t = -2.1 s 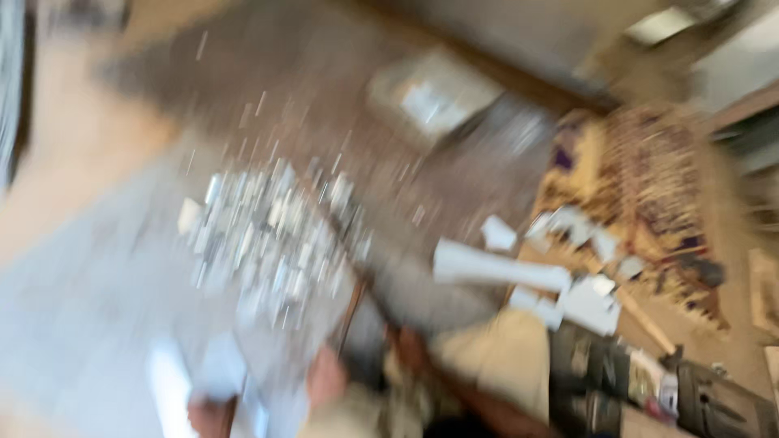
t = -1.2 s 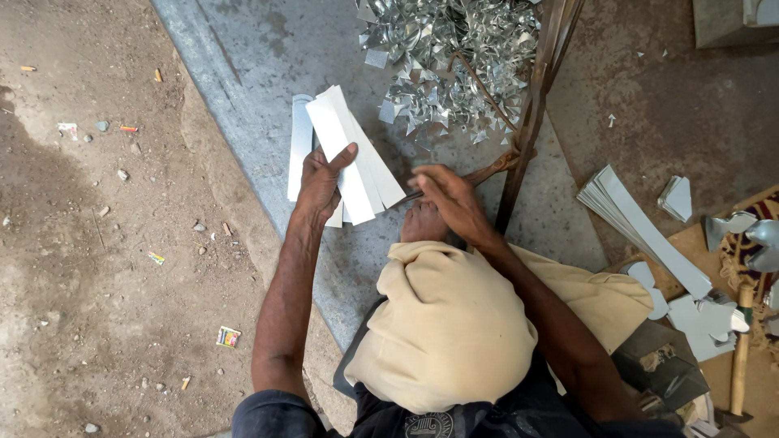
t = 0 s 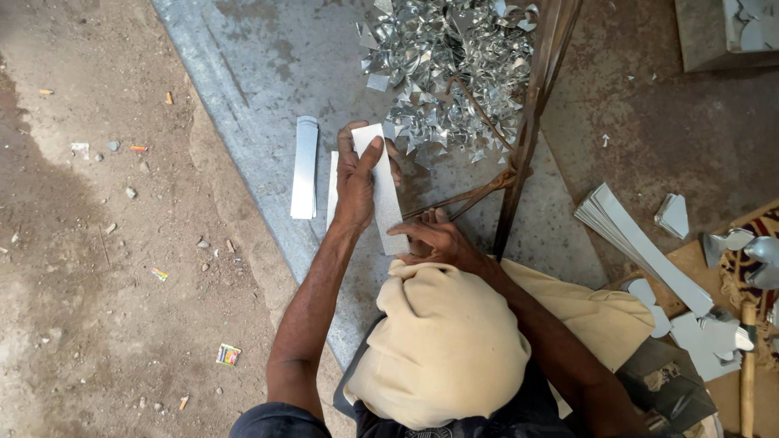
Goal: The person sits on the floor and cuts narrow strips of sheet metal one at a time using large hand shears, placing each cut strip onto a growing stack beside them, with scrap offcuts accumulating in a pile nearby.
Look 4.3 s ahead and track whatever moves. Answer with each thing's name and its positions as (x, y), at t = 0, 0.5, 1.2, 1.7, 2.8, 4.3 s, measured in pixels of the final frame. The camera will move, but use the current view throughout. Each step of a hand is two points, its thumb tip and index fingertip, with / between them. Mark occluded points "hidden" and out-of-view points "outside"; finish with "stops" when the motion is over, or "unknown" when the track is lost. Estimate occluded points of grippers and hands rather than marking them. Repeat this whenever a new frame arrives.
narrow sheet metal strips: (381, 189) (418, 153) (492, 184) hidden (499, 71) (501, 42)
left hand: (377, 142)/(368, 127) (432, 128)/(435, 148) (461, 186)/(475, 186) (490, 63)/(476, 63) (537, 56)/(521, 79) (519, 45)/(515, 32)
right hand: (399, 259)/(391, 232) (449, 215)/(452, 175) (524, 202)/(536, 167) (532, 228)/(547, 209) (507, 231)/(507, 225) (503, 231)/(500, 232)

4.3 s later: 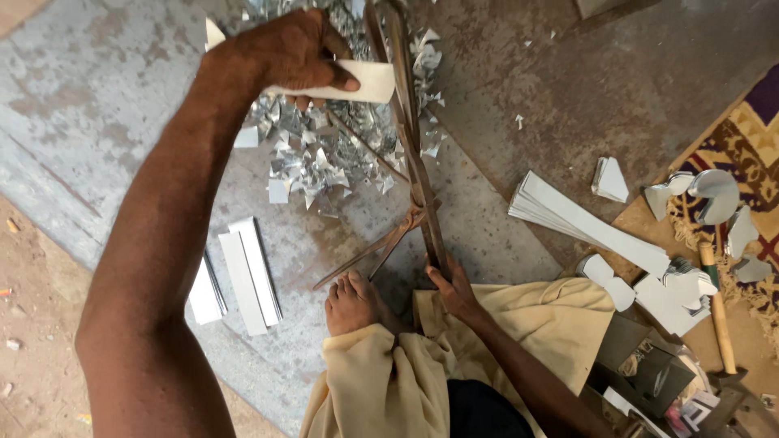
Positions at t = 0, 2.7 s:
large iron hand shears: (411, 140) (407, 158)
narrow sheet metal strips: (335, 82) (169, 231)
left hand: (350, 87)/(346, 65) (261, 251)/(231, 254)
right hand: (429, 266)/(429, 263) (414, 245)/(421, 244)

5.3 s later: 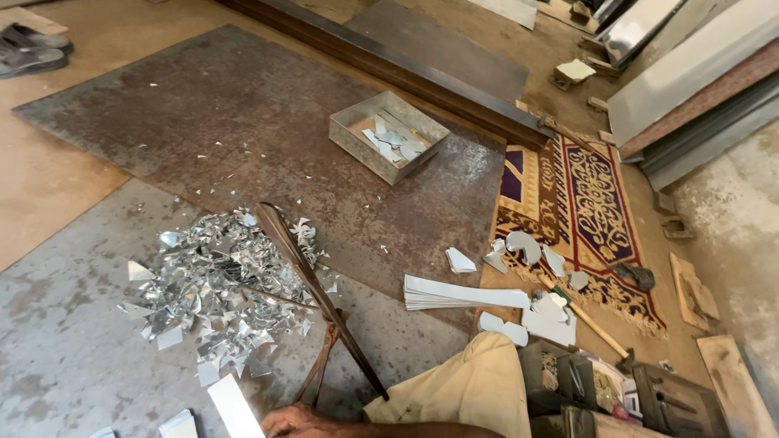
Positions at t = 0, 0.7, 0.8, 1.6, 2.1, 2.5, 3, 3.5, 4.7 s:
narrow sheet metal strips: (236, 410) (213, 419) (210, 420) outside (219, 435) (238, 387) (287, 368) hidden (256, 288)
left hand: (191, 399)/(196, 394) outside outside/(162, 437) (165, 433)/(136, 424) (189, 413)/(207, 406) (239, 361)/(252, 375) (296, 356)/(290, 372) (249, 278)/(234, 285) (268, 266)/(271, 285)
right hand: outside/(245, 435) (256, 414)/(243, 403) (253, 415)/(240, 402) outside outside (296, 392)/(282, 350) (330, 348)/(312, 316) (376, 363)/(376, 343) (364, 378)/(365, 377)

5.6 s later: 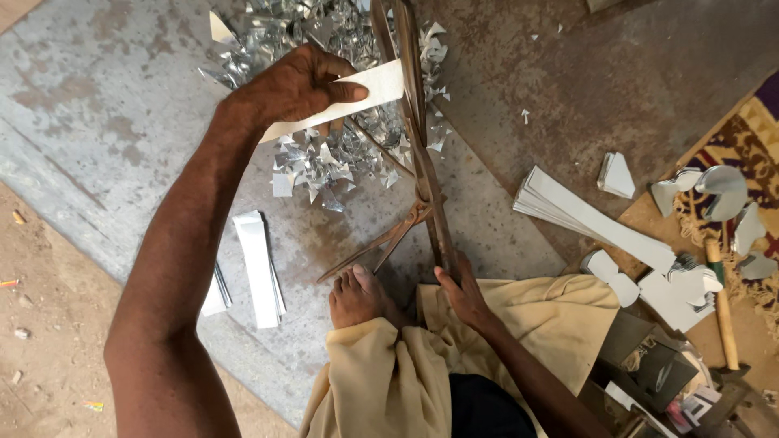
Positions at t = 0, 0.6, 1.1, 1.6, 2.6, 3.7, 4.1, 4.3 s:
large iron hand shears: (419, 136) (417, 140) (415, 139) (411, 140) (438, 156) (439, 157) (423, 159) (423, 159)
narrow sheet metal strips: (335, 101) (345, 87) (347, 92) (318, 117) (192, 244) stops
narrow sheet metal strips: hidden hidden hidden hidden (258, 267) (234, 279) (225, 275) (250, 276)
left hand: (366, 90)/(364, 81) (363, 88)/(359, 63) (365, 95)/(361, 73) (346, 111)/(330, 100) (226, 244)/(175, 242) (234, 271)/(232, 279) (212, 274)/(221, 265) (244, 273)/(253, 266)
right hand: (436, 265)/(437, 254) (436, 269)/(444, 250) (438, 275)/(445, 249) (429, 258)/(424, 247) (431, 250)/(429, 252) (424, 253)/(430, 248) (337, 277)/(334, 257) (295, 300)/(298, 275)

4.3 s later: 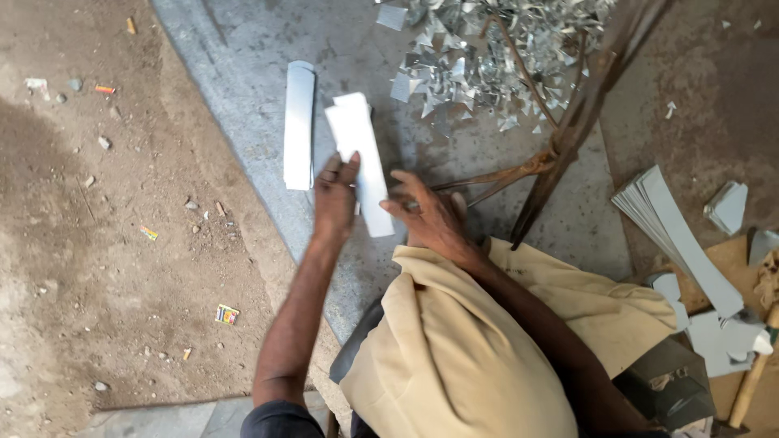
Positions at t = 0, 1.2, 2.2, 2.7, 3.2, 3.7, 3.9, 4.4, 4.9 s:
large iron hand shears: (575, 119) (575, 119) (575, 119) (575, 119) (575, 119) (575, 119) (575, 119) (573, 89) (576, 87)
narrow sheet metal strips: (362, 163) (386, 158) (413, 187) (469, 227) (497, 220) (520, 144) (530, 110) (561, 9) (568, 22)
left hand: (357, 158)/(361, 156) (372, 157)/(384, 145) (416, 158)/(427, 171) (495, 227)/(486, 234) (505, 225)/(494, 223) (553, 3)/(522, 2) (547, 7)/(522, 7) outside/(577, 12) (612, 3)/(581, 36)
right hand: (394, 203)/(401, 181) (403, 193)/(403, 179) (414, 262)/(413, 223) (513, 232)/(517, 192) (543, 244)/(548, 203) (560, 222)/(593, 189) (557, 224)/(586, 199) (526, 235)/(527, 235) (534, 226)/(534, 216)

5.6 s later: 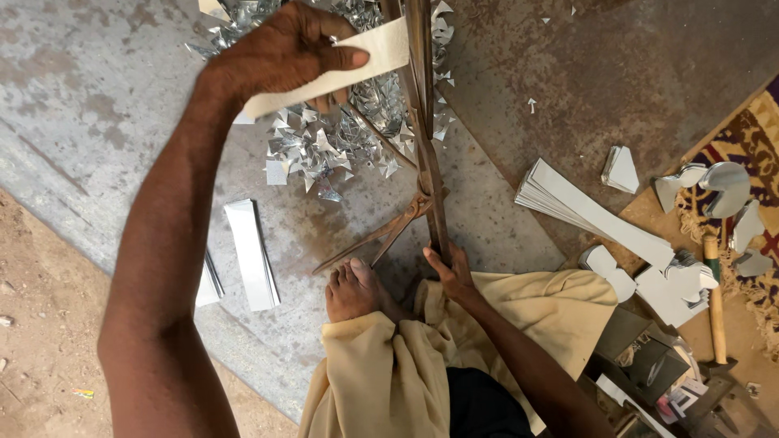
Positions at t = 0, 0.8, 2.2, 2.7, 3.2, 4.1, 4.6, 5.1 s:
large iron hand shears: (422, 128) (420, 128) (426, 135) (433, 148) (437, 154) (419, 172) stops
narrow sheet metal strips: (329, 71) (345, 74) (227, 215) (179, 238) (176, 247) stops
narrow sheet metal strips: hidden hidden (237, 274) (237, 274) (230, 265) (182, 290) (184, 293) (216, 284)
left hand: (363, 59)/(364, 58) (367, 77)/(369, 57) (249, 210)/(213, 186) (207, 239)/(174, 236) (263, 252)/(228, 251) (234, 255)/(241, 241) (219, 258)/(236, 244) (240, 252)/(244, 242)
right hand: (426, 250)/(432, 253) (436, 263)/(438, 246) (429, 249)/(434, 269) (429, 250)/(431, 272) (430, 251)/(431, 272) (287, 270)/(283, 252) (281, 275)/(275, 261) (291, 272)/(286, 258)

